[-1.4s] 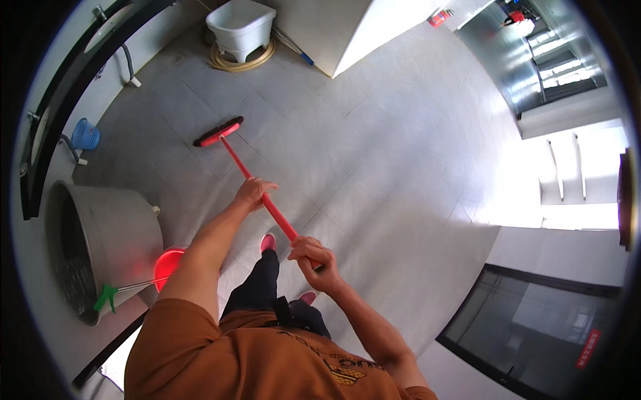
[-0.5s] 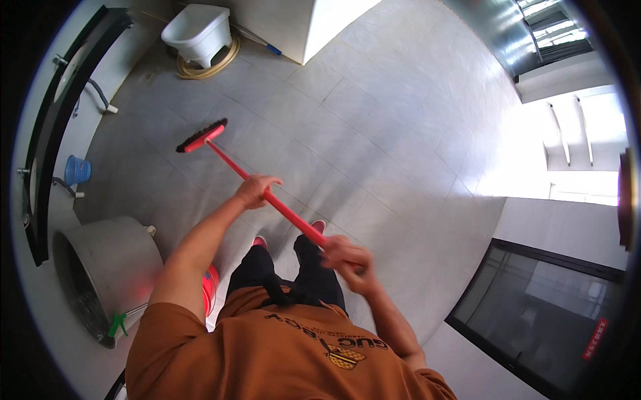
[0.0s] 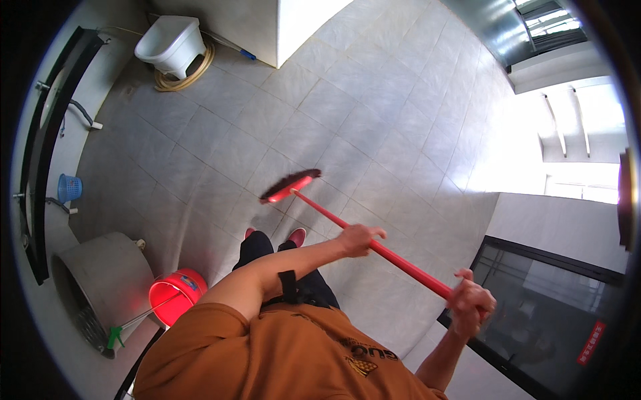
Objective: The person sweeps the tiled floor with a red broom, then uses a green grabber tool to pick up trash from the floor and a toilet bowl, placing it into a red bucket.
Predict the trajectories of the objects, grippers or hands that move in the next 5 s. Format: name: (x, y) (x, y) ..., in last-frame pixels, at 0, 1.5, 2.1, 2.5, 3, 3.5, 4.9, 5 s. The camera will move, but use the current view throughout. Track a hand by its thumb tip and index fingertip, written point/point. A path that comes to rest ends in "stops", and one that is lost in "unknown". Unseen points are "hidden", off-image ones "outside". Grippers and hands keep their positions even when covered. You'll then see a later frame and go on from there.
red broom: (363, 237) (301, 107) (310, 100) (257, 92) (351, 74) (322, 34) (182, 61) (194, 62)
left hand: (370, 245)/(380, 238) (323, 140)/(328, 134) (334, 134)/(340, 128) (267, 114)/(269, 110) (355, 105)/(359, 101) (338, 60)/(341, 54) (207, 79)/(207, 76) (225, 81)/(226, 78)
right hand: (466, 297)/(462, 308) (397, 79)/(395, 88) (408, 66)/(413, 79) (330, 108)/(323, 105) (430, 62)/(434, 66) (420, 13)/(419, 16) (227, 22)/(220, 22) (236, 9)/(229, 9)

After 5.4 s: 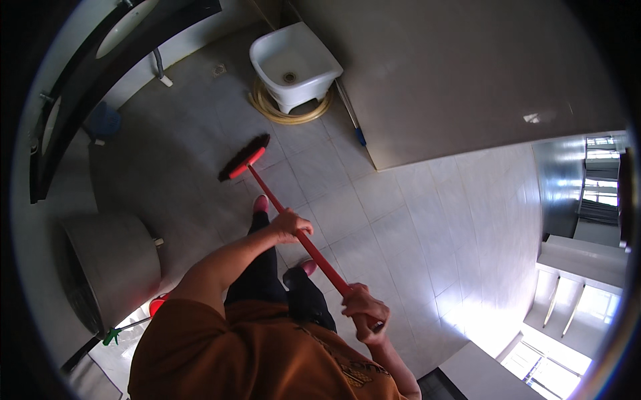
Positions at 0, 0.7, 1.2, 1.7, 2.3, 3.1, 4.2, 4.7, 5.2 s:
red broom: (292, 225) (219, 82) (217, 73) (210, 87) (220, 202) (165, 139) (127, 138) (138, 51) (126, 91)
left hand: (305, 233)/(308, 232) (241, 104)/(243, 101) (234, 96)/(236, 92) (226, 111)/(226, 106) (253, 220)/(255, 215) (195, 156)/(195, 152) (160, 148)/(161, 146) (184, 54)/(185, 49) (160, 99)/(160, 93)
right hand: (354, 311)/(348, 313) (231, 117)/(225, 121) (226, 106)/(218, 102) (210, 133)/(201, 124) (239, 285)/(237, 297) (152, 194)/(142, 192) (133, 78)/(130, 78) (93, 29)/(100, 23) (134, 32)/(129, 32)

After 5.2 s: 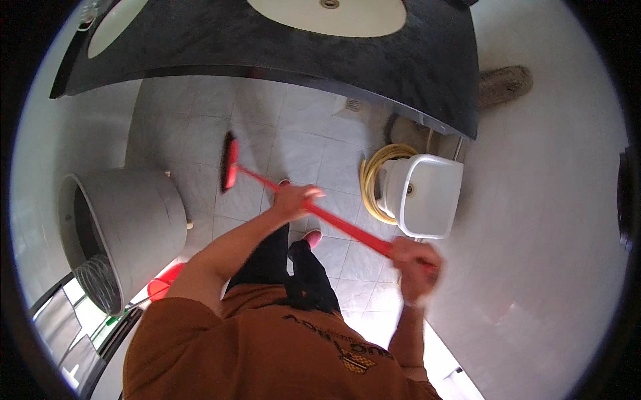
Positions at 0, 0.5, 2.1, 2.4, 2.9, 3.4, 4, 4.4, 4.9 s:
red broom: (298, 201) (301, 207) (284, 111) (307, 123) (408, 236) (408, 232) (481, 202) (487, 197) (484, 157)
chrome tap handle: hidden hidden hidden hidden hidden (469, 49) (469, 49) (464, 46) (407, 14)
left hand: (317, 201)/(321, 193) (331, 209)/(332, 194) (298, 131)/(305, 123) (316, 142)/(321, 139) (393, 245)/(398, 243) (388, 230)/(390, 229) (459, 184)/(471, 189) (466, 54)/(474, 46) (416, 19)/(415, 12)
right hand: (403, 255)/(401, 256) (474, 258)/(467, 254) (374, 176)/(374, 171) (382, 201)/(382, 193) (453, 341)/(448, 347) (430, 315)/(434, 316) (488, 277)/(490, 280) (495, 267)/(492, 273) (520, 240)/(514, 249)

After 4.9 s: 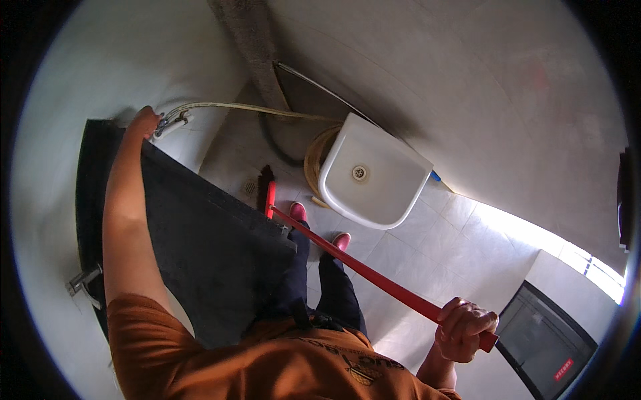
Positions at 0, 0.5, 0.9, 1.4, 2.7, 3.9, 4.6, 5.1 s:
red broom: (335, 252) (330, 234) (343, 240) (352, 250) (401, 287) (410, 304) (405, 298) (411, 302)
left hand: (163, 117)/(156, 115) (175, 106)/(166, 109) (161, 105)/(163, 101) (156, 105)/(152, 115) (346, 284)/(364, 263) (393, 283)/(394, 281) (403, 291)/(403, 286) (407, 294)/(409, 292)
right hand: (470, 323)/(467, 332) (469, 318)/(464, 325) (475, 314)/(471, 327) (475, 333)/(468, 341) (469, 327)/(465, 333) (482, 357)/(478, 362) (481, 346)/(483, 338) (484, 355)/(482, 358)

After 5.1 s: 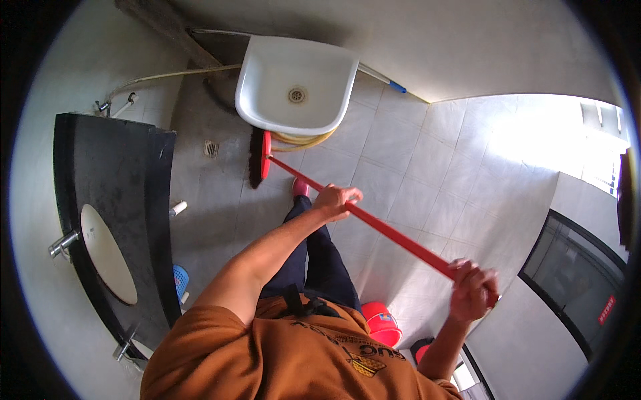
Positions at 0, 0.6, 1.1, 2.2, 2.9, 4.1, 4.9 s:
red broom: (343, 203) (290, 187) (233, 146) (270, 185) (324, 206) (346, 219) (309, 206)
left hand: (359, 204)/(361, 201) (297, 182)/(299, 178) (241, 151)/(240, 148) (288, 183)/(284, 169) (348, 200)/(348, 191) (352, 210)/(358, 204) (318, 198)/(321, 196)
right hand: (491, 279)/(489, 286) (423, 236)/(422, 240) (285, 203)/(279, 201) (402, 203)/(401, 202) (505, 260)/(497, 268) (480, 297)/(477, 308) (412, 277)/(412, 288)

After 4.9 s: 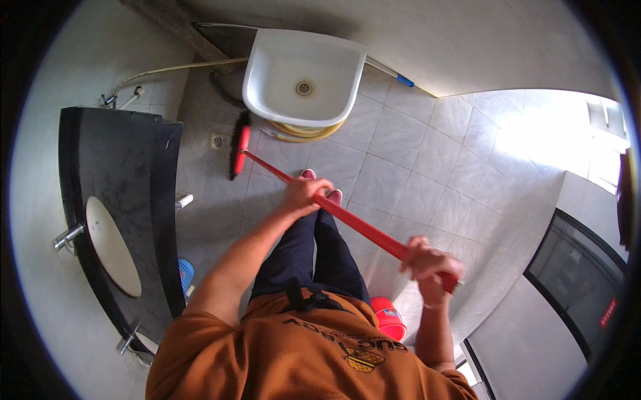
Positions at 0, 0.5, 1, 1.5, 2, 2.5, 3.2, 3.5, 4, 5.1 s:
red broom: (316, 197) (347, 201) (356, 204) (337, 211) (403, 237) (477, 195) (484, 263) (383, 250) (361, 261) (210, 183)
left hand: (324, 190)/(327, 188) (357, 198)/(361, 192) (362, 198)/(365, 196) (342, 199)/(347, 197) (406, 235)/(413, 230) (470, 195)/(472, 193) (478, 254)/(484, 250) (379, 226)/(382, 225) (366, 232)/(369, 230) (206, 168)/(205, 161)
right hand: (421, 268)/(420, 280) (473, 284)/(474, 295) (475, 287)/(473, 299) (456, 271)/(455, 279) (551, 328)/(540, 336) (517, 313)/(512, 318) (545, 355)/(541, 354) (466, 310)/(467, 314) (449, 336)/(450, 334) (226, 202)/(218, 203)

